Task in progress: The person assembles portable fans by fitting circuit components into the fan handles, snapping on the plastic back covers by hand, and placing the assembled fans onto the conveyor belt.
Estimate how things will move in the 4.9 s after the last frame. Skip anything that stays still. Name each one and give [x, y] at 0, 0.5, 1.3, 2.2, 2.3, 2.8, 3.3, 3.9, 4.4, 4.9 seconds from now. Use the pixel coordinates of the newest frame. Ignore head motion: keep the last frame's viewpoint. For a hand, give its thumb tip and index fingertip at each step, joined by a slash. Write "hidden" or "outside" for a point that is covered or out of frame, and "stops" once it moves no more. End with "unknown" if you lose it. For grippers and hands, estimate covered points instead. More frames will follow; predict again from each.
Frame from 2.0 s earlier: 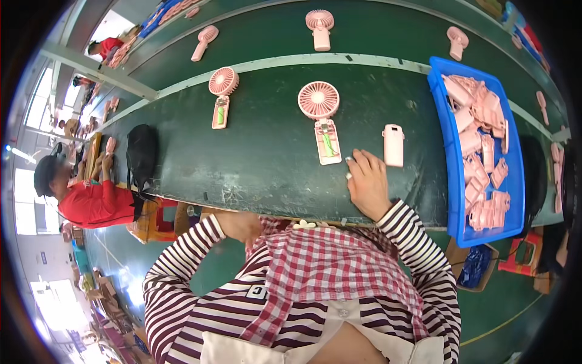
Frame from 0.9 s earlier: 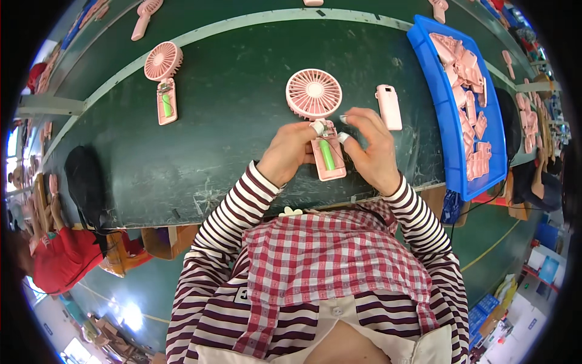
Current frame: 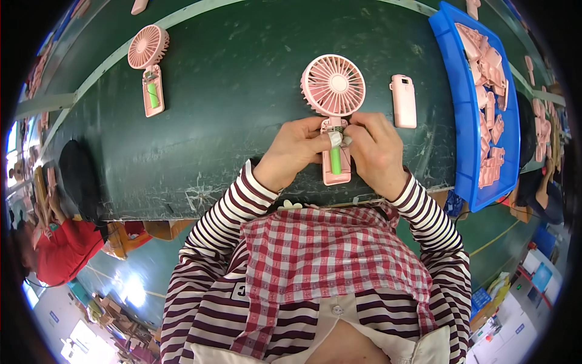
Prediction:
pink plastic back cover: [404, 101] [404, 101] [404, 101] [402, 99] [400, 99] [385, 144] [349, 152] stops
left hand: [337, 133]/[344, 129] [331, 134]/[341, 132] [331, 131]/[338, 124] [332, 127]/[340, 125] [334, 128]/[343, 126] [326, 119]/[339, 123] [319, 105]/[340, 117] [320, 108]/[343, 118] [339, 120]/[347, 123] [338, 119]/[345, 123]
right hand: [357, 138]/[353, 129] [349, 141]/[346, 131] [344, 134]/[343, 126] [401, 118]/[416, 98] [399, 118]/[414, 96] [383, 168]/[398, 132] [351, 173]/[364, 135] [347, 172]/[356, 135] [343, 171]/[355, 137] [341, 180]/[361, 144]

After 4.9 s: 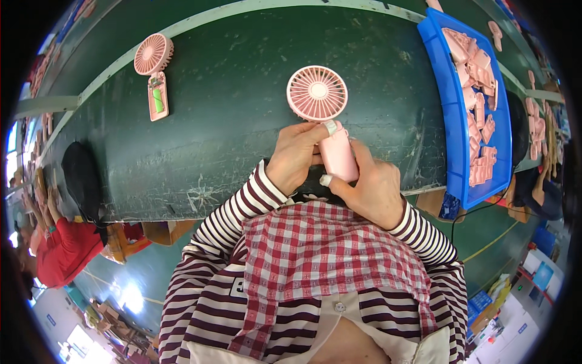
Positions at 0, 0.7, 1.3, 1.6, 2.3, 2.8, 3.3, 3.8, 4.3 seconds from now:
pink handheld fan with green battery: [326, 119] [321, 119] [322, 120] [319, 115] [317, 116] [319, 113] [320, 110] [320, 111] [315, 114]
pink plastic back cover: [338, 153] [334, 155] [335, 152] [335, 148] [336, 152] [334, 142] [332, 138] [329, 138] [329, 147]
left hand: [330, 124]/[337, 127] [321, 124]/[332, 126] [327, 125]/[334, 126] [325, 118]/[333, 118] [325, 123]/[337, 116] [319, 111]/[332, 117] [305, 101]/[331, 111] [310, 102]/[330, 111] [320, 113]/[328, 116]
right hand: [334, 180]/[352, 146] [326, 147]/[318, 154] [328, 157]/[349, 134] [338, 152]/[347, 143] [323, 154]/[327, 145] [331, 154]/[340, 122] [334, 150]/[342, 118] [330, 148]/[337, 125] [345, 146]/[355, 134]

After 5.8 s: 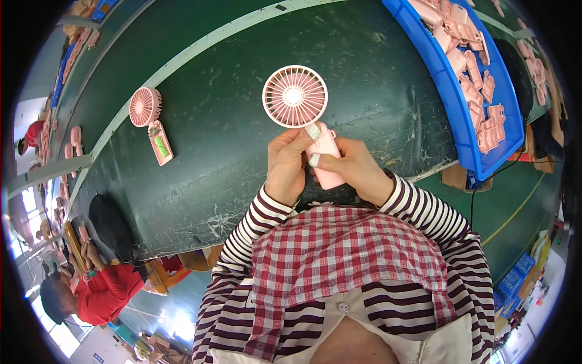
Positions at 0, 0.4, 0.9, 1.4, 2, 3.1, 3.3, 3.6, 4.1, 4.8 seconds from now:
pink handheld fan with green battery: [307, 122] [309, 121] [305, 116] [299, 113] [300, 119] [346, 177] [347, 182] [347, 179] [322, 150] [295, 124]
pink plastic back cover: [326, 157] [329, 153] [326, 148] [324, 145] [330, 147] [353, 213] [351, 216] [349, 213] [338, 184] [366, 115]
left hand: [311, 128]/[321, 125] [320, 137]/[324, 124] [316, 138]/[322, 121] [306, 127]/[316, 114] [299, 132]/[319, 115] [346, 216]/[358, 186] [345, 219]/[358, 187] [346, 215]/[354, 176] [334, 188]/[329, 152] [301, 145]/[310, 129]
right hand: [316, 158]/[313, 156] [319, 159]/[317, 148] [318, 153]/[314, 143] [314, 144]/[313, 139] [322, 144]/[326, 135] [332, 97]/[328, 116] [355, 100]/[343, 115] [364, 96]/[342, 100] [323, 177]/[318, 161] [346, 107]/[362, 90]

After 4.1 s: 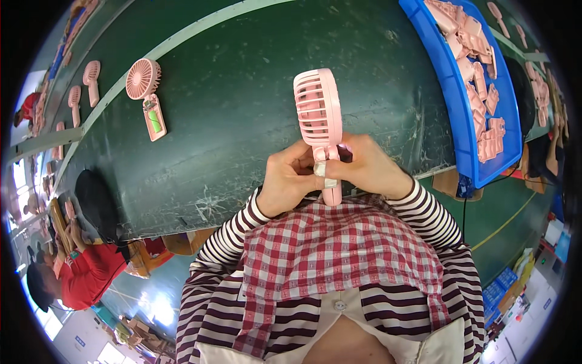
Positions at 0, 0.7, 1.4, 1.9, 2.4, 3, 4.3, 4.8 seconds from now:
pink handheld fan with green battery: [323, 139] [297, 110] [297, 117] [299, 114] [299, 112] [300, 111] [300, 110] [292, 106]
pink plastic back cover: [336, 176] [371, 109] [374, 114] stops
left hand: [331, 180]/[329, 142] [302, 132]/[311, 117] [299, 135]/[308, 128] [300, 133]/[309, 125] [299, 130]/[306, 120] [287, 126]/[306, 119] [293, 123]/[307, 118] [297, 110]/[309, 110]
right hand: [322, 166]/[317, 150] [351, 98]/[369, 84] [319, 133]/[314, 126] [318, 130]/[313, 121] [319, 127]/[313, 120] [320, 125]/[315, 118] [320, 124]/[315, 118] [317, 160]/[311, 128]

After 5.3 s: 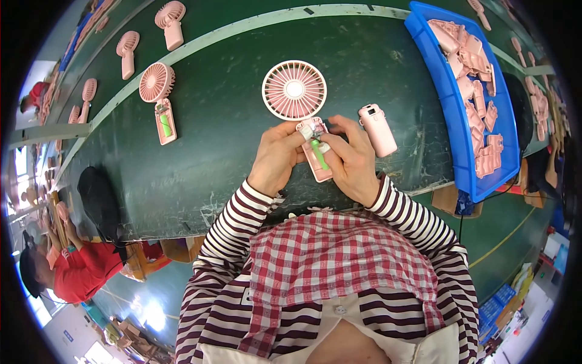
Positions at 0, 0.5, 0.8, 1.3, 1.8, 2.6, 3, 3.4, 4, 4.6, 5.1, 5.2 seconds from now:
pink handheld fan with green battery: [304, 117] [307, 119] [309, 119] [318, 119] [325, 117] [333, 116] [337, 115] [322, 119] [306, 122] [314, 123] [312, 118] [310, 111]
pink plastic back cover: [378, 130] [376, 129] [379, 128] [356, 150] [328, 145] [335, 145] [338, 144] [331, 150] [323, 154] [329, 156] [327, 150] [325, 142]
left hand: [307, 127]/[318, 125] [307, 126]/[316, 124] [306, 128]/[317, 127] [302, 123]/[317, 126] [292, 116]/[316, 124] [315, 124]/[324, 125] [317, 123]/[326, 125] [308, 125]/[317, 126] [304, 127]/[318, 123] [309, 131]/[322, 123] [314, 126]/[322, 116] [311, 120]/[321, 111]
right hand: [327, 150]/[326, 136] [367, 146]/[371, 124] [378, 148]/[386, 123] [353, 165]/[358, 130] [326, 161]/[330, 129] [322, 161]/[326, 130] [324, 160]/[327, 131] [321, 161]/[333, 126] [313, 156]/[321, 146] [310, 156]/[320, 149] [308, 148]/[312, 139] [306, 141]/[309, 132]

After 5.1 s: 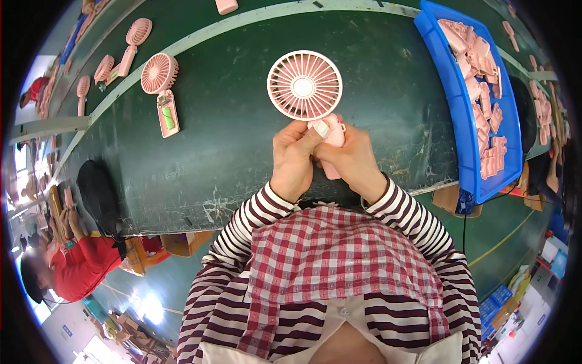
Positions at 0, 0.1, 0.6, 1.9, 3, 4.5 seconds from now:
pink handheld fan with green battery: [316, 113] [314, 106] [317, 64] outside stops
pink plastic back cover: [331, 146] [330, 138] [331, 92] outside stops
pink handheld fan with loose head: [107, 72] [107, 72] [107, 72] [114, 63] [255, 43] [356, 105]
left hand: [323, 123]/[331, 113] [320, 117]/[330, 108] [311, 72]/[323, 70] [112, 77]/[112, 72] [202, 37]/[202, 48] [320, 123]/[331, 121]
right hand: [315, 144]/[319, 135] [314, 137]/[317, 128] [334, 82]/[331, 73] [303, 48]/[309, 32] [306, 65]/[289, 68] [397, 82]/[359, 71]

